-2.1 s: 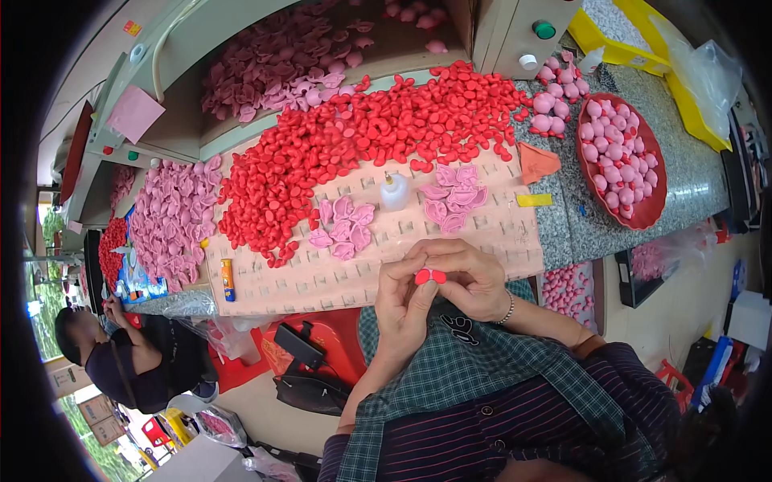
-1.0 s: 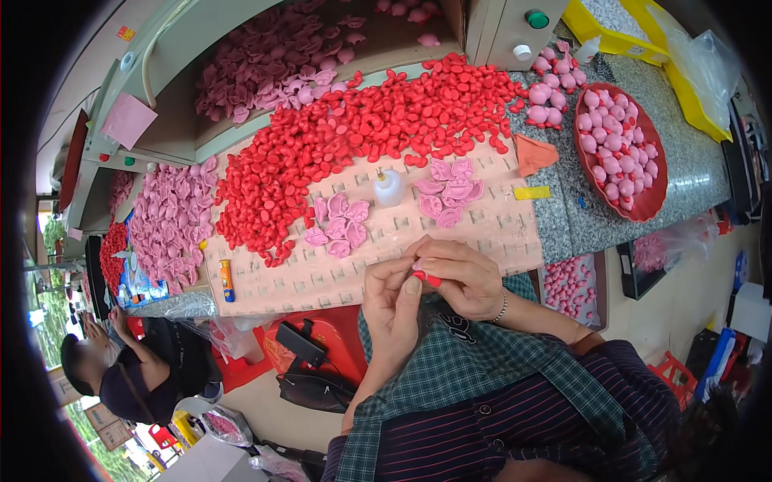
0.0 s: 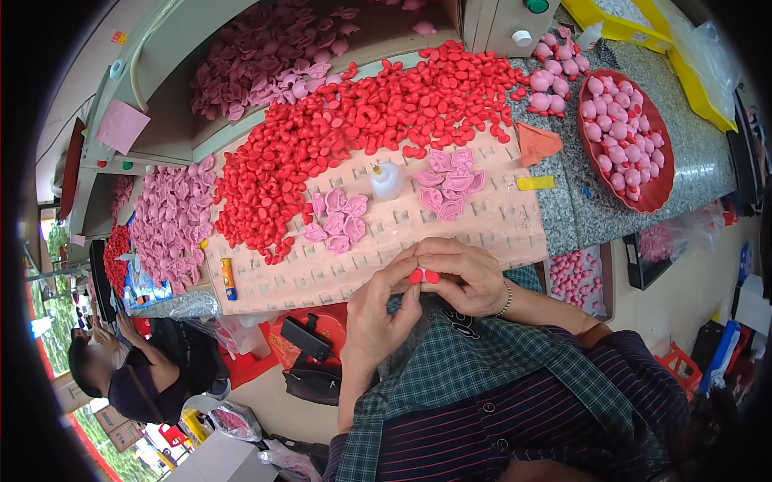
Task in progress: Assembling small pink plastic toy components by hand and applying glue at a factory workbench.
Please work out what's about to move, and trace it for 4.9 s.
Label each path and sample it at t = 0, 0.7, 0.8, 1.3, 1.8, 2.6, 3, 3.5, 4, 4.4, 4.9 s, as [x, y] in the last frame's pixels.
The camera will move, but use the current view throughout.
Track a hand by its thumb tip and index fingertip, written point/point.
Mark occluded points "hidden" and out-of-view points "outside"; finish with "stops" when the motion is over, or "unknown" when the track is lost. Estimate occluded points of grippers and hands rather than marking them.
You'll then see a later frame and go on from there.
left hand: [416, 287]/[408, 261] [406, 288]/[403, 269] [405, 289]/[403, 270] [410, 287]/[405, 269] [424, 280]/[416, 260] [413, 278]/[405, 253] [417, 276]/[420, 252] [415, 272]/[419, 259] [410, 288]/[407, 276] [412, 296]/[404, 288] [412, 295]/[405, 287]
right hand: [425, 283]/[427, 261] [420, 290]/[416, 269] [420, 290]/[417, 270] [423, 287]/[418, 264] [428, 278]/[422, 252] [432, 276]/[425, 246] [430, 286]/[422, 255] [427, 287]/[422, 256] [425, 285]/[420, 269] [426, 292]/[419, 280] [426, 286]/[422, 270]

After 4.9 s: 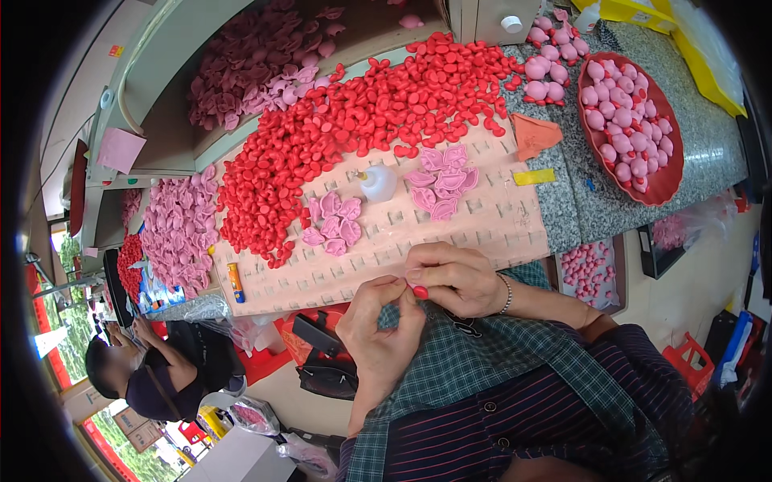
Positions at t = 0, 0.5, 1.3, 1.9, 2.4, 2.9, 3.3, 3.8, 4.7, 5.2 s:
pink round toy with red feet: [417, 289] [427, 269] [429, 268] [423, 269] [421, 266] stops
left hand: [408, 298]/[398, 291] [437, 292]/[410, 257] [433, 289]/[417, 249] [427, 279]/[415, 246] [423, 272]/[408, 254] stops
right hand: [421, 288]/[415, 274] [427, 280]/[418, 260] [428, 274]/[423, 257] [424, 273]/[422, 258] [425, 272]/[418, 255] [424, 272]/[419, 256] [423, 273]/[419, 256] [425, 272]/[418, 257] [421, 272]/[416, 254] [421, 271]/[413, 253]

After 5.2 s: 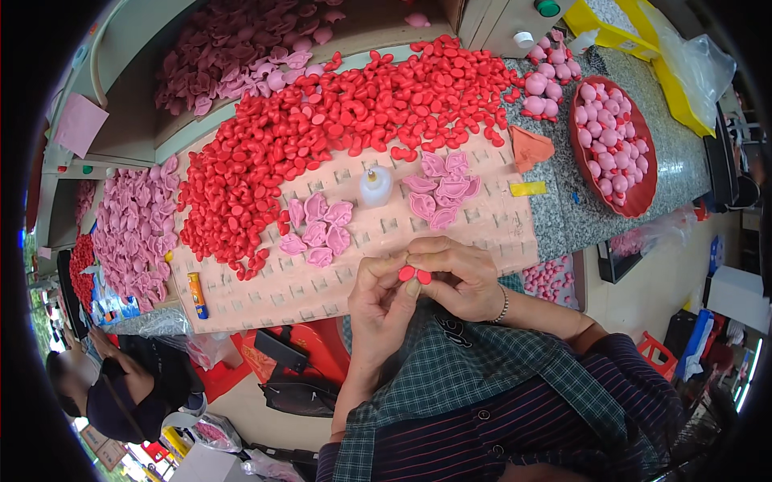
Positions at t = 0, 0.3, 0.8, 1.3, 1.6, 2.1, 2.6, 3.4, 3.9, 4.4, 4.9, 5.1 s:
left hand: [414, 282]/[402, 261] [414, 283]/[401, 264] [411, 283]/[398, 264] [409, 277]/[395, 264] [409, 278]/[395, 265] [410, 277]/[398, 264] [413, 277]/[399, 264] [413, 282]/[393, 247] [408, 283]/[387, 247] [423, 281]/[405, 259] [419, 288]/[403, 271] [414, 283]/[402, 275]
right hand: [417, 281]/[412, 262] [415, 285]/[411, 263] [414, 282]/[410, 264] [415, 280]/[411, 265] [416, 281]/[410, 266] [417, 281]/[410, 264] [420, 281]/[411, 267] [421, 280]/[417, 255] [421, 277]/[417, 257] [435, 291]/[420, 242] [440, 289]/[437, 250] [442, 292]/[436, 251]

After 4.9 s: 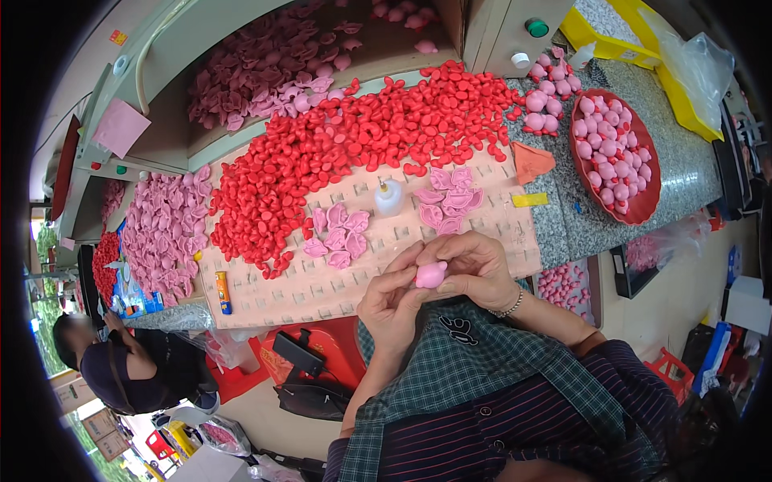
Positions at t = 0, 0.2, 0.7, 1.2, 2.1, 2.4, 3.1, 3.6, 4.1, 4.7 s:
pink round toy with red feet: [429, 275] [429, 272] [425, 263] [423, 268] [427, 263] [483, 241] hidden hidden hidden hidden
pink plastic half shell: hidden hidden hidden hidden hidden hidden hidden [472, 198] [464, 233] [435, 272]
left hand: [427, 289]/[412, 273] [423, 285]/[412, 278] [426, 283]/[407, 262] [431, 286]/[407, 264] [428, 277]/[411, 259] [406, 271]/[394, 257] [364, 260]/[357, 252] [441, 243]/[436, 229] [450, 252]/[450, 234] [403, 279]/[391, 269]
right hand: [444, 289]/[441, 253] [445, 291]/[439, 253] [440, 271]/[432, 254] [442, 274]/[437, 266] [433, 277]/[424, 253] [479, 252]/[480, 227] [605, 143]/[613, 126] [478, 204]/[473, 187] [483, 238]/[481, 215] [442, 274]/[424, 264]

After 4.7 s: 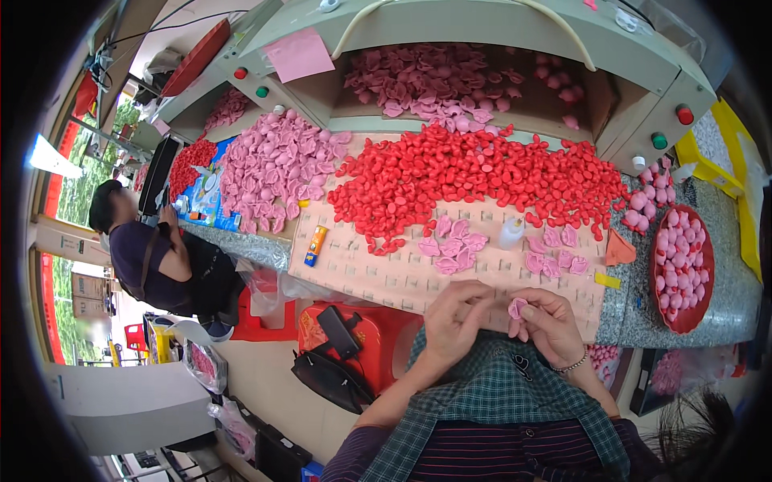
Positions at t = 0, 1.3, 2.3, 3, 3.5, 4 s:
left hand: [490, 304]/[487, 291] [505, 302]/[506, 287] [496, 306]/[498, 292] [510, 315]/[508, 286] [508, 306]/[507, 290] [504, 306]/[501, 292]
right hand: [522, 313]/[512, 298] [524, 299]/[519, 286] [513, 306]/[505, 292] [517, 311]/[509, 297] [527, 298]/[514, 296] [519, 301]/[513, 299]

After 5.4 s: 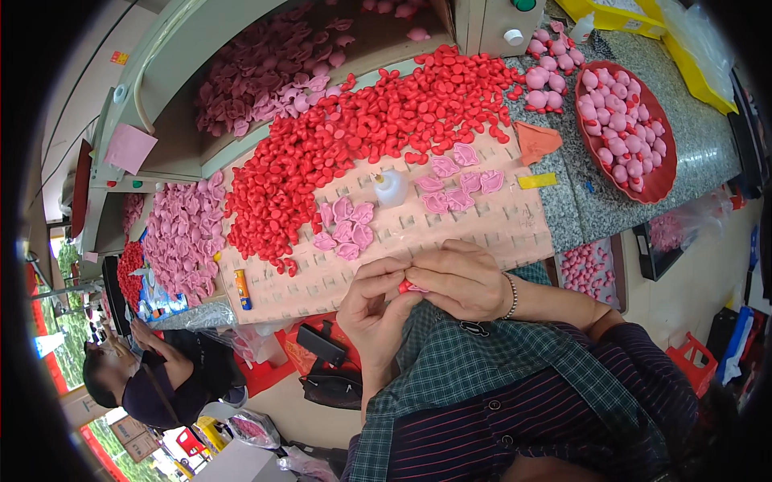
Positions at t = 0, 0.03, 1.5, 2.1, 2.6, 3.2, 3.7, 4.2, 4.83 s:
pink plastic half shell: [416, 288] [416, 288] [429, 266] [430, 267] [425, 270] [429, 275] [472, 208] [476, 208] [452, 235]
red plastic feet piece: [404, 287] [404, 287] [415, 270] [414, 267] [408, 261] [411, 264] [473, 224] [480, 225] hidden
small translucent glue bottle: [391, 188] [391, 188] [391, 188] [391, 188] [391, 188] [391, 188] [391, 188] [379, 194] [390, 245]
left hand: [420, 297]/[395, 276] [419, 298]/[396, 277] [429, 278]/[412, 251] [421, 274]/[414, 259] [412, 267]/[414, 248] [411, 271]/[420, 251] [391, 216]/[348, 198] [393, 199]/[367, 181] [402, 248]/[374, 228]
right hand: [422, 290]/[414, 273] [422, 290]/[414, 274] [438, 271]/[426, 253] [435, 275]/[429, 262] [435, 288]/[417, 256] [436, 295]/[418, 263] [499, 203]/[460, 189] [499, 204]/[465, 189] [462, 245]/[444, 223]

